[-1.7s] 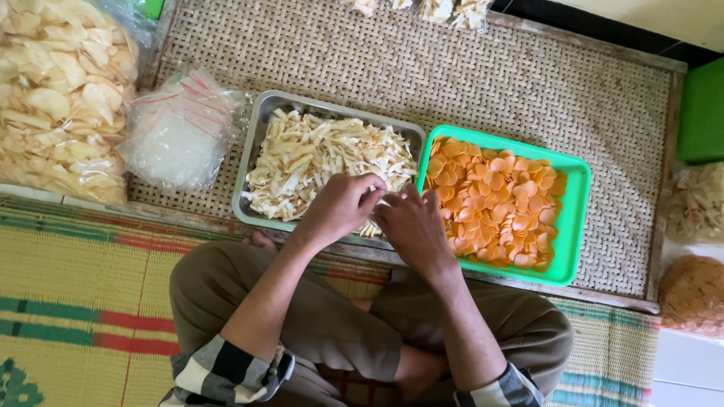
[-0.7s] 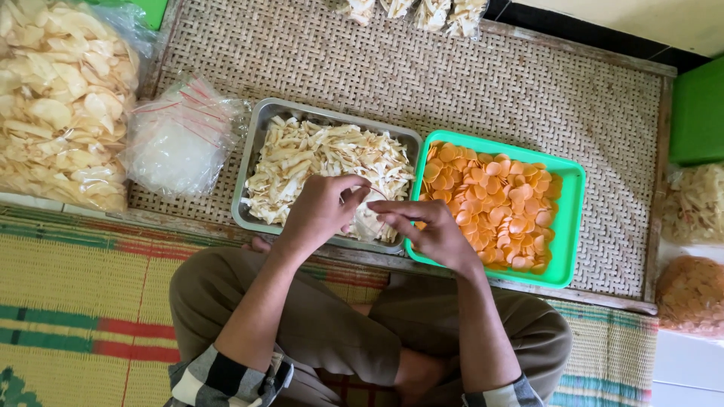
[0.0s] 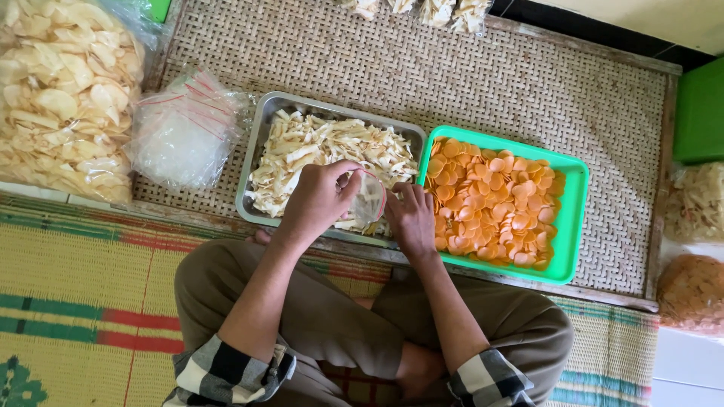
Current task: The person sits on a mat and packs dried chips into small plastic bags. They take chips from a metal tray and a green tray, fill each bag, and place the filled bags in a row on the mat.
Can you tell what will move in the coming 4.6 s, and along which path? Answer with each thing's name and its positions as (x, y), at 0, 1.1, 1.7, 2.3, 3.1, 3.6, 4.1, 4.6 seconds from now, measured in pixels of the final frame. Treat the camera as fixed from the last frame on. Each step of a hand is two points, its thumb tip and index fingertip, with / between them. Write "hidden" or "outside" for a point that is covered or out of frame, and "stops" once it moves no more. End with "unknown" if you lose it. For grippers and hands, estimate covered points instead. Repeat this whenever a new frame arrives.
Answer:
small clear zip bag with red seal: (366, 199) (382, 208) (377, 208) (361, 202) (365, 201) (377, 207) (379, 205) (362, 196)
left hand: (361, 177)/(366, 175) (381, 186)/(382, 186) (368, 189)/(371, 192) (352, 181)/(359, 175) (356, 181)/(365, 178) (374, 186)/(377, 185) (372, 183)/(379, 183) (351, 174)/(360, 170)
right hand: (386, 199)/(387, 198) (389, 210)/(390, 210) (408, 195)/(407, 179) (379, 186)/(375, 170) (389, 188)/(391, 188) (417, 183)/(418, 183) (395, 187)/(392, 181) (392, 200)/(389, 187)

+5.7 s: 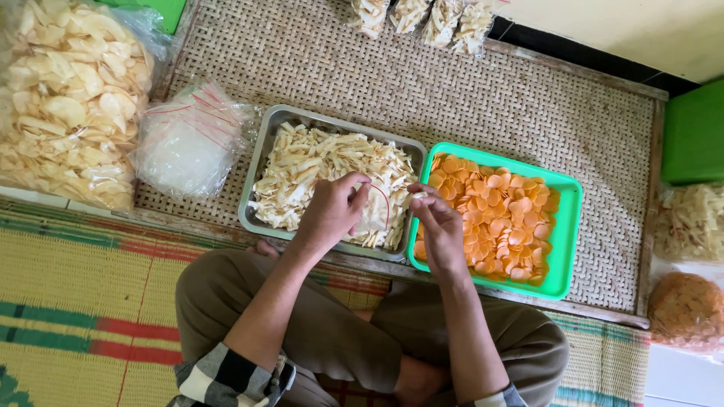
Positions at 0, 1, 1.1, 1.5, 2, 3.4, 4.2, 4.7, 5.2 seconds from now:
small clear zip bag with red seal: (372, 211) (364, 202) (365, 202) (368, 206) (372, 211) (368, 203) (375, 212) (375, 212) (358, 199)
left hand: (366, 192)/(372, 187) (353, 184)/(362, 180) (353, 184)/(362, 180) (359, 187)/(366, 181) (366, 187)/(372, 185) (359, 183)/(368, 179) (371, 189)/(377, 186) (367, 188)/(376, 186) (349, 180)/(357, 174)
right hand: (412, 199)/(411, 208) (393, 224)/(389, 210) (393, 219)/(391, 212) (412, 203)/(411, 200) (385, 202)/(379, 196) (410, 210)/(404, 202) (413, 200)/(418, 193) (410, 195)/(411, 187) (390, 212)/(386, 197)

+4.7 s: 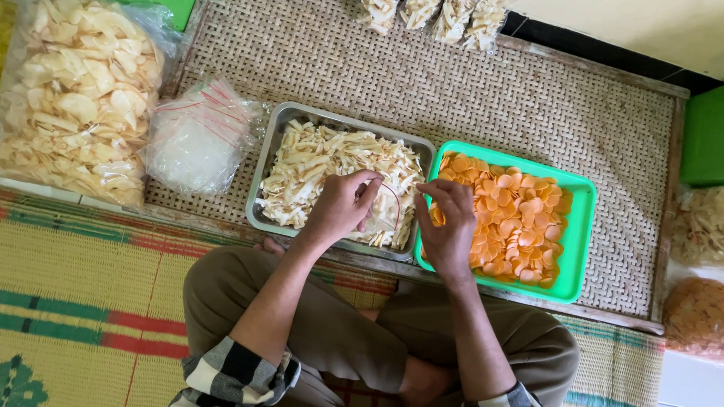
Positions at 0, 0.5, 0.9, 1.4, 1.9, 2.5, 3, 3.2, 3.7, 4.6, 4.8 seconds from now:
small clear zip bag with red seal: (382, 210) (365, 198) (370, 200) (370, 200) (380, 208) (384, 211) (370, 198) (371, 197) (388, 213) (380, 207) (383, 208)
left hand: (374, 187)/(383, 184) (356, 178)/(364, 172) (361, 181)/(369, 177) (362, 182)/(370, 178) (373, 189)/(380, 185) (375, 187)/(384, 184) (359, 177)/(366, 171) (358, 177)/(366, 172) (380, 192)/(387, 189) (371, 188)/(374, 184) (371, 189)/(371, 186)
right hand: (418, 194)/(419, 186) (398, 210)/(393, 195) (392, 202)/(394, 198) (391, 204)/(393, 195) (422, 199)/(423, 194) (428, 202)/(419, 193) (400, 219)/(392, 204) (394, 217)/(393, 210) (436, 201)/(434, 201) (421, 219)/(418, 204) (416, 216)/(408, 206)

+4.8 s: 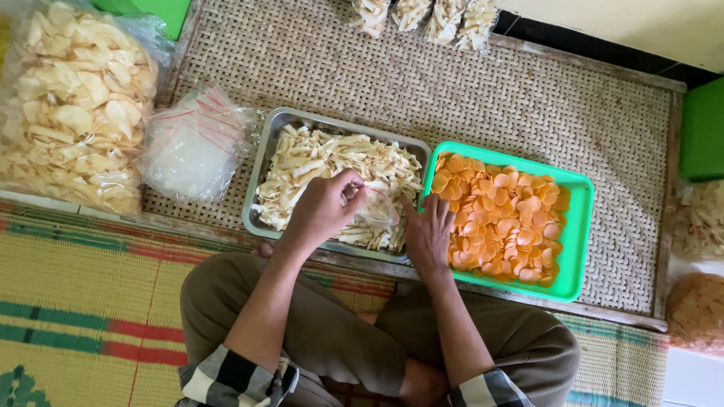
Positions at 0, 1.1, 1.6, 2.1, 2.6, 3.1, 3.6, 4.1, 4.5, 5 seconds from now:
small clear zip bag with red seal: (377, 211) (384, 214) (385, 216) (361, 205) (360, 203) (364, 205) (368, 207) (370, 209) (359, 200) (360, 200)
left hand: (364, 193)/(364, 190) (375, 195)/(378, 194) (375, 194)/(382, 193) (351, 185)/(356, 180) (349, 182)/(354, 178) (352, 184)/(358, 179) (358, 188)/(364, 183) (362, 189)/(368, 185) (346, 180)/(351, 175) (347, 181)/(353, 177)
right hand: (412, 218)/(404, 208) (431, 197)/(428, 199) (402, 203)/(402, 208) (405, 209)/(409, 218) (395, 222)/(383, 205) (394, 214)/(395, 207) (410, 202)/(411, 198) (390, 208)/(385, 206) (402, 215)/(404, 205) (393, 215)/(395, 216)

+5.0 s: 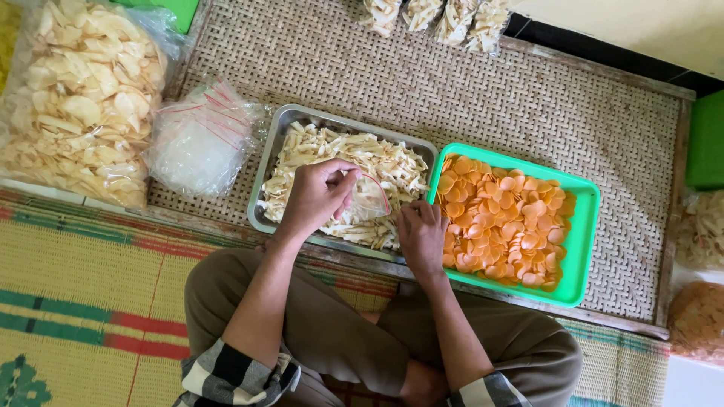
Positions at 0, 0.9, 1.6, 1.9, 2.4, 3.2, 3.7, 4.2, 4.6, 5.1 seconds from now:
small clear zip bag with red seal: (370, 199) (383, 207) (402, 226) (388, 228) (388, 225) (379, 213) (382, 206) (393, 211) (387, 217) (384, 213)
left hand: (357, 179)/(364, 176) (374, 188)/(381, 184) (411, 213)/(420, 212) (390, 215)/(397, 210) (387, 214)/(374, 217) (365, 201)/(371, 195) (365, 193)/(372, 186) (378, 197)/(378, 195) (387, 199)/(386, 202) (379, 193)/(380, 192)
right hand: (400, 215)/(402, 216) (420, 214)/(420, 216) (410, 233)/(415, 233) (394, 243)/(400, 243) (408, 244)/(402, 252) (403, 205)/(395, 195) (402, 201)/(404, 200) (429, 219)/(425, 215) (393, 216)/(398, 218) (391, 198)/(387, 197)

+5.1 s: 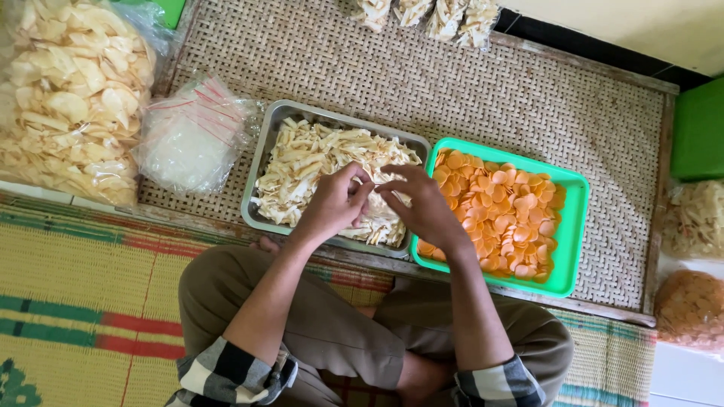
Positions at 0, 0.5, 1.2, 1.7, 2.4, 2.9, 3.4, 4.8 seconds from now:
left hand: (372, 189)/(372, 188) (365, 192)/(368, 186) (364, 192)/(369, 193) (367, 193)/(372, 196) (362, 190)/(369, 193) (357, 186)/(361, 187) (358, 186)/(363, 186) (369, 195)/(375, 199)
right hand: (383, 194)/(380, 193) (414, 193)/(410, 179) (414, 190)/(416, 187) (408, 208)/(418, 200) (413, 199)/(409, 194) (405, 204)/(401, 190) (398, 201)/(398, 201) (374, 215)/(371, 218)

